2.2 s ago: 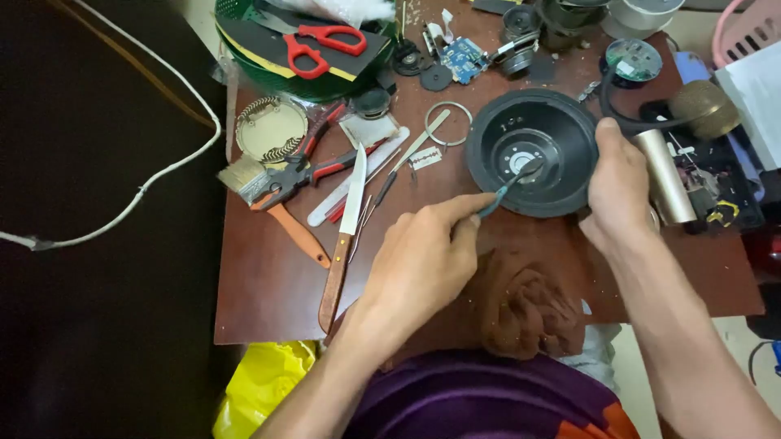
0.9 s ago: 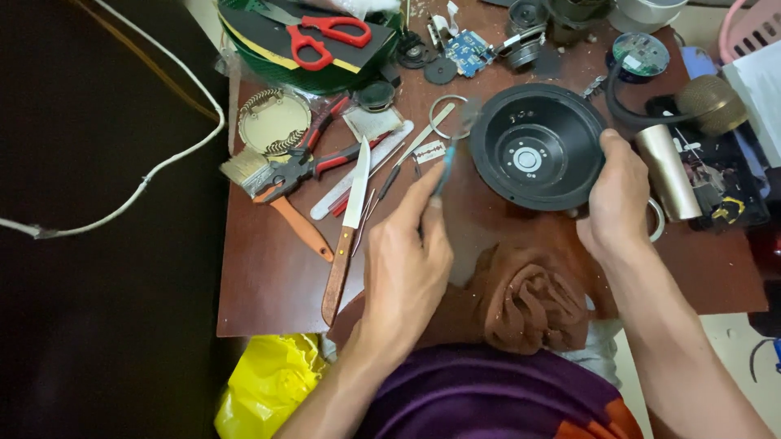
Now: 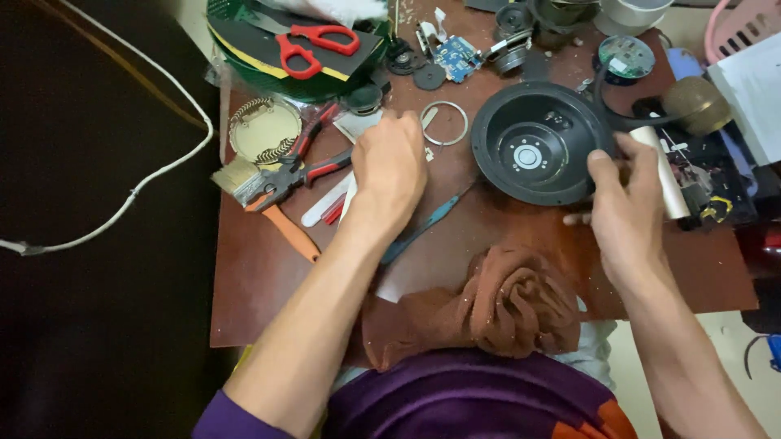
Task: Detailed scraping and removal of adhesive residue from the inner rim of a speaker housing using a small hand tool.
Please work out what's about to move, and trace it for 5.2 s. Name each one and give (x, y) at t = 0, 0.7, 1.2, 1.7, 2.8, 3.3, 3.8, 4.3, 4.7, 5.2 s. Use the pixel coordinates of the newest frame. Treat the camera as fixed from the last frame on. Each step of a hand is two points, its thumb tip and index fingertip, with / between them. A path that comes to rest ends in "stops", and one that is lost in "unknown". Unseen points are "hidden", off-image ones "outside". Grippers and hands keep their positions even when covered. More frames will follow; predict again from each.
black round speaker housing: (541, 144) (525, 164) (524, 163) (522, 162) stops
flat metal tweezers: (426, 122) (520, 207) hidden hidden hidden hidden hidden hidden hidden hidden
left hand: (400, 148)/(409, 134) (535, 201)/(532, 187) (527, 215)/(538, 226) (540, 214)/(537, 223) (538, 211)/(537, 212) (537, 211)/(536, 209) (541, 207)/(543, 202) (539, 201)/(536, 200) (544, 200)/(537, 196) (552, 198)/(535, 205)
right hand: (599, 155)/(613, 138) (581, 187)/(595, 150) (583, 188)/(596, 151) (582, 192)/(595, 153) (579, 194)/(592, 154) (579, 192)/(593, 154) stops

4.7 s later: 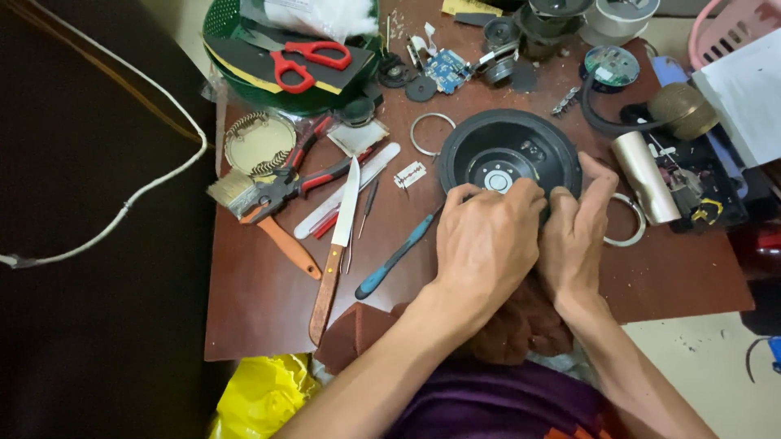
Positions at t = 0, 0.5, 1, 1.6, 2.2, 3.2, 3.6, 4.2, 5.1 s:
flat metal tweezers: hidden hidden hidden hidden hidden (486, 199) (504, 207) (500, 199) hidden
left hand: (537, 204)/(530, 200) (545, 202)/(528, 209) (545, 195)/(535, 199) (545, 199)/(531, 197) (537, 180)/(530, 179) (509, 191)/(506, 187) (516, 201)/(517, 203) (508, 196)/(510, 210) (504, 198)/(504, 207)

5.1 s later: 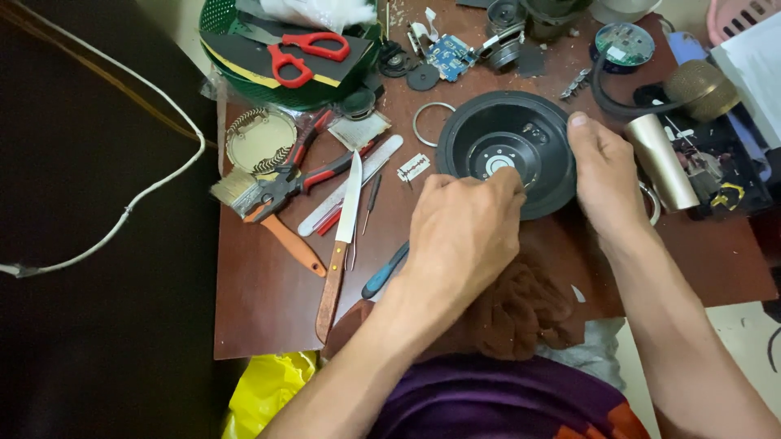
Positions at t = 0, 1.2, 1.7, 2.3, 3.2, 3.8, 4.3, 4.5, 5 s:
black round speaker housing: (506, 154) (513, 164) (515, 165) (515, 165) (514, 161) (512, 160) (509, 132) stops
left hand: (506, 191)/(507, 200) (474, 183)/(477, 183) (483, 183)/(480, 189) (474, 180)/(468, 188) (473, 181)/(467, 185) (481, 190)/(471, 194) (476, 190)/(471, 181) (482, 191)/(477, 181) (466, 185)/(471, 183)
right hand: (579, 116)/(586, 157) (554, 181)/(566, 164) (557, 178)/(566, 162) (556, 173)/(562, 160) (555, 174)/(562, 166) (551, 173)/(560, 163) (539, 142)/(562, 114) (507, 165)/(542, 114) (534, 174)/(549, 132)

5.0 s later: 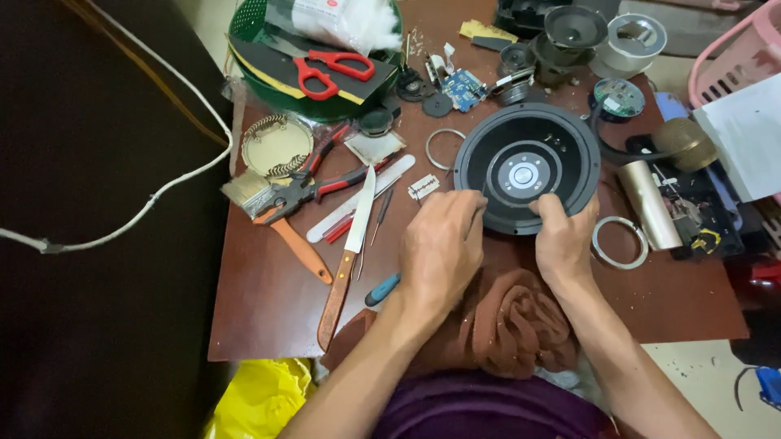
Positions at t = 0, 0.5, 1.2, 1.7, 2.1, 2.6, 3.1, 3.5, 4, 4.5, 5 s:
flat metal tweezers: (476, 218) (477, 209) (476, 218) (475, 224) (483, 236) (503, 219) (503, 220) (504, 226) (499, 220) (504, 223) (486, 213)
left hand: (479, 208)/(483, 207) (481, 205)/(484, 201) (485, 228)/(489, 222) (489, 226)/(489, 221) (494, 229)/(494, 224) (512, 213)/(513, 209) (516, 210)/(517, 207) (518, 215)/(520, 211) (514, 209)/(516, 205) (514, 213)/(519, 209) (506, 207)/(508, 201)
right hand: (537, 205)/(553, 168) (535, 206)/(545, 169) (537, 197)/(537, 182) (537, 198)/(536, 186) (537, 196)/(533, 185) (538, 197)/(535, 191) (537, 198)/(538, 199) (537, 196)/(538, 198) (540, 201)/(536, 194) stops

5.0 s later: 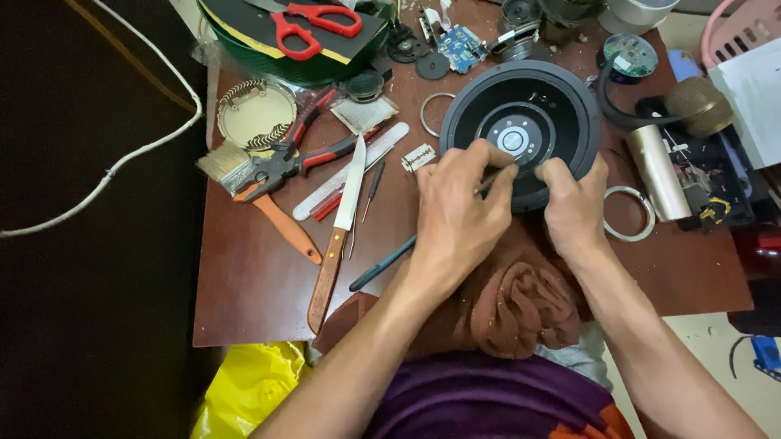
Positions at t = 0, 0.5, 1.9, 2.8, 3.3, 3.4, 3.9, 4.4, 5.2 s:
flat metal tweezers: (488, 182) (485, 181) (478, 177) (505, 159) (495, 155) (501, 152) (520, 134) (431, 182) (432, 157)
knife with wooden handle: (339, 230) (339, 230) (339, 230) (339, 230) (339, 230) (339, 230) (339, 230) (339, 230) (366, 158)
left hand: (511, 175)/(513, 168) (503, 172)/(508, 168) (498, 166)/(501, 160) (523, 149)/(525, 141) (514, 144)/(519, 139) (511, 142)/(517, 135) (520, 157)/(529, 144) (464, 161)/(464, 183) (375, 177)/(367, 170)
right hand: (543, 167)/(541, 155) (543, 166)/(541, 154) (541, 161)/(541, 149) (545, 157)/(538, 160) (551, 151)/(542, 170) (553, 151)/(544, 173) (553, 151)/(542, 172) (550, 154)/(544, 171) (560, 156)/(552, 176)

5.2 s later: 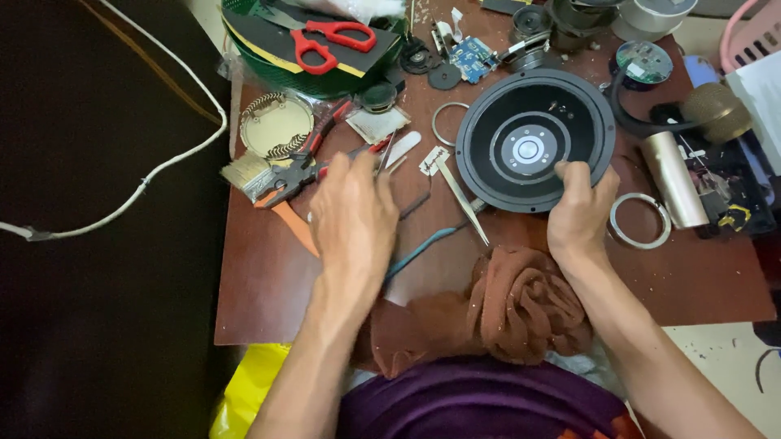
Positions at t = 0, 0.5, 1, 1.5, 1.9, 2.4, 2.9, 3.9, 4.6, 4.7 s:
black round speaker housing: (535, 141) (532, 141) (532, 144) (533, 143) (532, 142) (534, 140) (532, 142) (528, 140) (516, 139) (517, 138)
knife with wooden handle: (378, 166) (433, 210) (437, 205) (439, 209) (440, 209) (445, 206) (448, 206) (439, 211) (421, 197) (422, 190)
left hand: (387, 184)/(380, 177) (504, 149)/(495, 156) (512, 149)/(506, 154) (511, 150)/(505, 152) (515, 149)/(509, 152) (511, 151)/(510, 150) (516, 154)/(516, 152) (496, 153)/(496, 152) (501, 149)/(501, 148) (498, 151)/(505, 146)
right hand: (569, 163)/(561, 183) (561, 167)/(554, 171) (563, 166)/(556, 166) (563, 164)/(553, 167) (561, 163)/(554, 169) (561, 166)/(555, 173) (559, 167)/(556, 173) (554, 166)/(549, 168) (589, 100)/(583, 93) (584, 102)/(574, 98)

